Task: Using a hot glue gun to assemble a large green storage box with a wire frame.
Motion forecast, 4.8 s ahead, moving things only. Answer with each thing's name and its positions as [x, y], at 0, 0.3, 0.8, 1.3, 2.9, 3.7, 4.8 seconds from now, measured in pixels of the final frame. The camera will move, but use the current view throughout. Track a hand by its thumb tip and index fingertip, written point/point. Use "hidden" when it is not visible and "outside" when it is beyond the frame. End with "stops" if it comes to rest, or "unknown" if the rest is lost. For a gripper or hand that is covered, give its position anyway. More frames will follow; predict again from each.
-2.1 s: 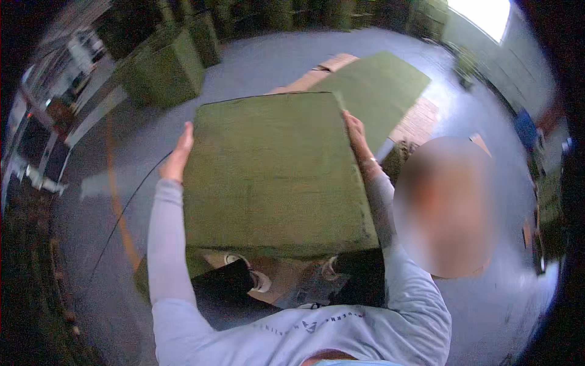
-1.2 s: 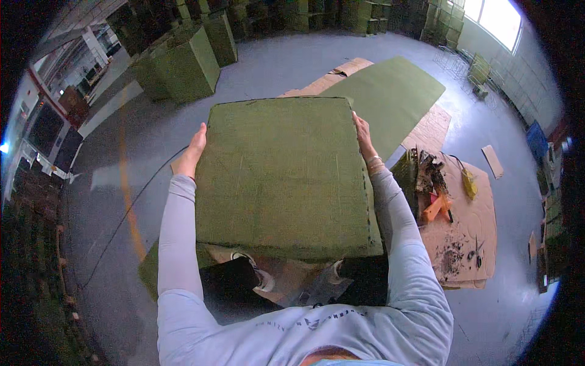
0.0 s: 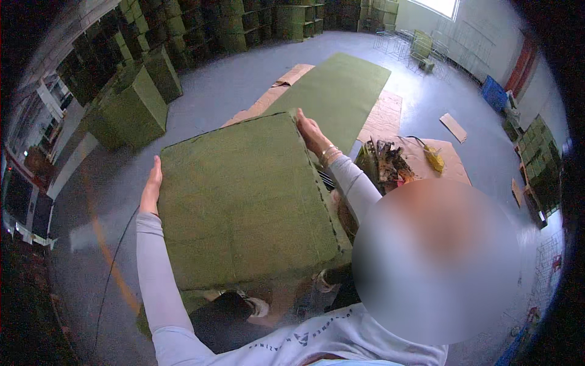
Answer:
right hand: [296, 116]/[288, 123] [288, 113]/[284, 121] [312, 129]/[311, 139] [298, 117]/[306, 98] [306, 115]/[310, 103] [313, 163]/[313, 156] [356, 183]/[337, 177]

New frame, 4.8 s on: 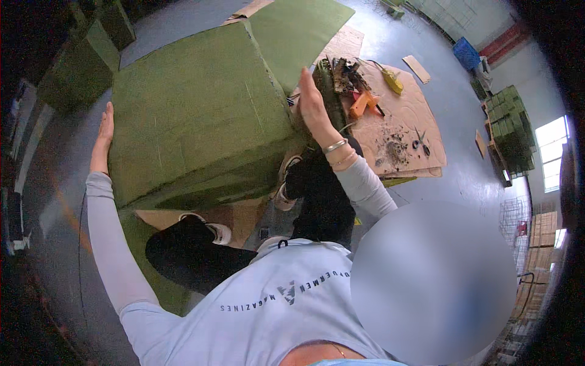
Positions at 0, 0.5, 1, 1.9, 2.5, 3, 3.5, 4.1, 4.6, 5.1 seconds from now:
large green fabric-covered box: [201, 119] [193, 120] [187, 119] [187, 119] [187, 119] [187, 119] [187, 119] [192, 109] [188, 115] [188, 115]
orange hot glue gun: [363, 97] [363, 97] [363, 97] [363, 97] [363, 97] [363, 97] [363, 97] [363, 97] [357, 97] [398, 86]
left hand: [103, 137]/[117, 136] [98, 135]/[122, 132] [117, 164]/[99, 149] [165, 189]/[138, 156] [139, 199]/[115, 177] [163, 177]/[137, 143] [128, 179]/[102, 162] [109, 144]/[98, 136] [227, 140]/[209, 104] [275, 153]/[280, 135]
right hand: [304, 76]/[286, 76] [309, 65]/[294, 62] [284, 83]/[282, 63] [150, 187]/[147, 137] [218, 159]/[225, 111] [202, 172]/[205, 116] [253, 103]/[267, 68] [259, 61]/[258, 57] [339, 107]/[350, 113] [375, 108]/[377, 107]

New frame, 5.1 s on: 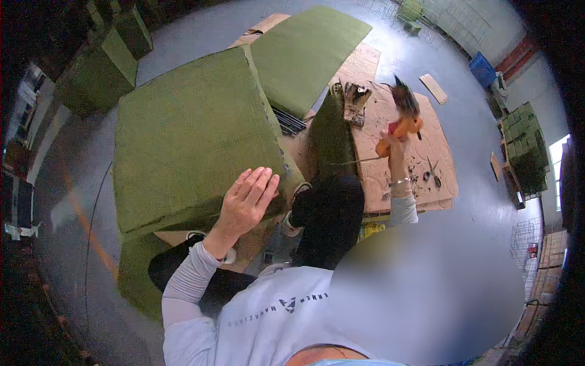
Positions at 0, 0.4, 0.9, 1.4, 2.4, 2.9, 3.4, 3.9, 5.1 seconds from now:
large green fabric-covered box: [199, 142] [199, 142] [199, 142] [199, 142] [199, 142] [199, 142] [199, 142] [199, 142] [186, 143]
orange hot glue gun: [406, 114] [334, 137] [311, 118] [295, 89] [277, 57] [298, 103] [321, 141] [314, 127] [311, 85]
left hand: [272, 194]/[276, 178] [263, 193]/[268, 181] [265, 195]/[268, 183] [268, 194]/[270, 185] [269, 195]/[274, 184] [268, 192]/[268, 182] [266, 193]/[264, 185] [223, 204]/[192, 176] [197, 196]/[173, 170]
right hand: [382, 138]/[384, 136] [337, 172]/[338, 151] [320, 147]/[323, 138] [304, 117]/[310, 109] [286, 81]/[292, 81] [320, 125]/[321, 120] [333, 165]/[333, 152] [327, 149]/[326, 140] [315, 100]/[311, 100]

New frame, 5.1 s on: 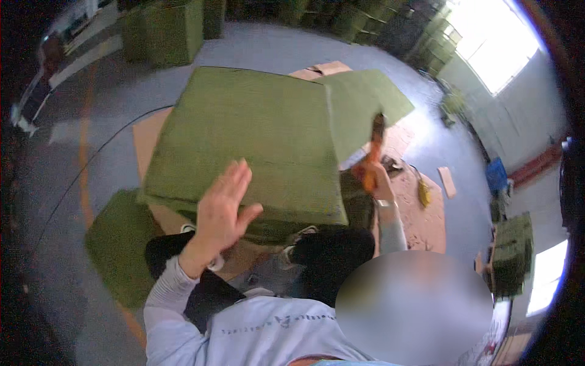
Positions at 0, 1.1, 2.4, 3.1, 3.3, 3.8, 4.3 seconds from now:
large green fabric-covered box: [251, 146] [219, 146] [239, 140] stops
orange hot glue gun: [375, 151] [347, 135] [330, 179] [346, 149] [346, 149] [349, 141] [342, 158]
left hand: [250, 199]/[238, 164] [149, 158]/[136, 143] [235, 213]/[237, 188] stops
right hand: [367, 164]/[362, 162] [321, 146]/[326, 146] [320, 197]/[329, 194] [335, 170]/[343, 173] [335, 173]/[342, 175] [339, 165]/[344, 169] [336, 184]/[340, 183]

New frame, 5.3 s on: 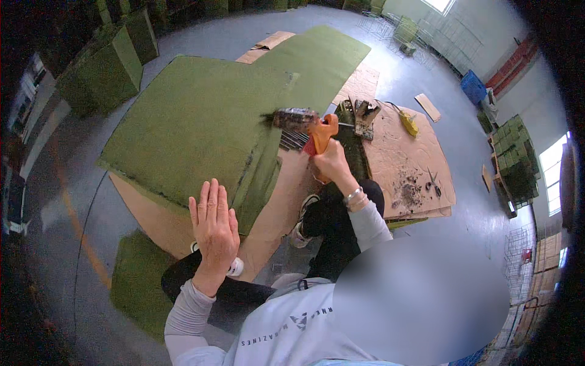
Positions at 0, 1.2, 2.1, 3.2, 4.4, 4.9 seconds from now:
orange hot glue gun: [310, 124] [308, 132] [300, 144] [406, 148] [380, 146] [380, 146]
left hand: [229, 210]/[219, 186] [225, 213]/[214, 188] [245, 215]/[213, 189] [236, 204]/[227, 180] [223, 241]/[195, 208] [218, 225]/[190, 182]
right hand: [317, 152]/[320, 148] [312, 162]/[319, 156] [305, 171]/[310, 161] [400, 151]/[396, 156] [197, 213]/[182, 162] [218, 224]/[201, 176]

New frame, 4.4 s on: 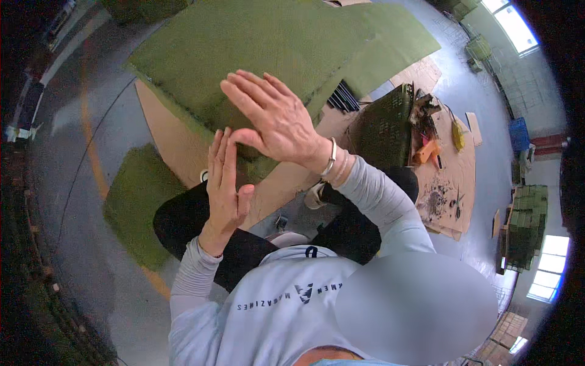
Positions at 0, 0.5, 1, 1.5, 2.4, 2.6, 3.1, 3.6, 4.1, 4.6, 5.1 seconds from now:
large green fabric-covered box: [242, 69] [242, 69] [242, 69] [242, 69] [232, 83] [220, 64] [210, 56] [220, 54] stops
left hand: [253, 186]/[230, 137] [261, 167]/[239, 106] [301, 146]/[274, 94] [288, 147]/[270, 94] [185, 111]/[176, 73] [145, 70]/[142, 43] outside outside outside outside outside
right hand: [234, 145]/[234, 80] [254, 165]/[253, 103] [294, 101]/[308, 58] [318, 79]/[347, 48] [319, 30]/[315, 32] [300, 6]/[300, 5] outside outside outside unknown

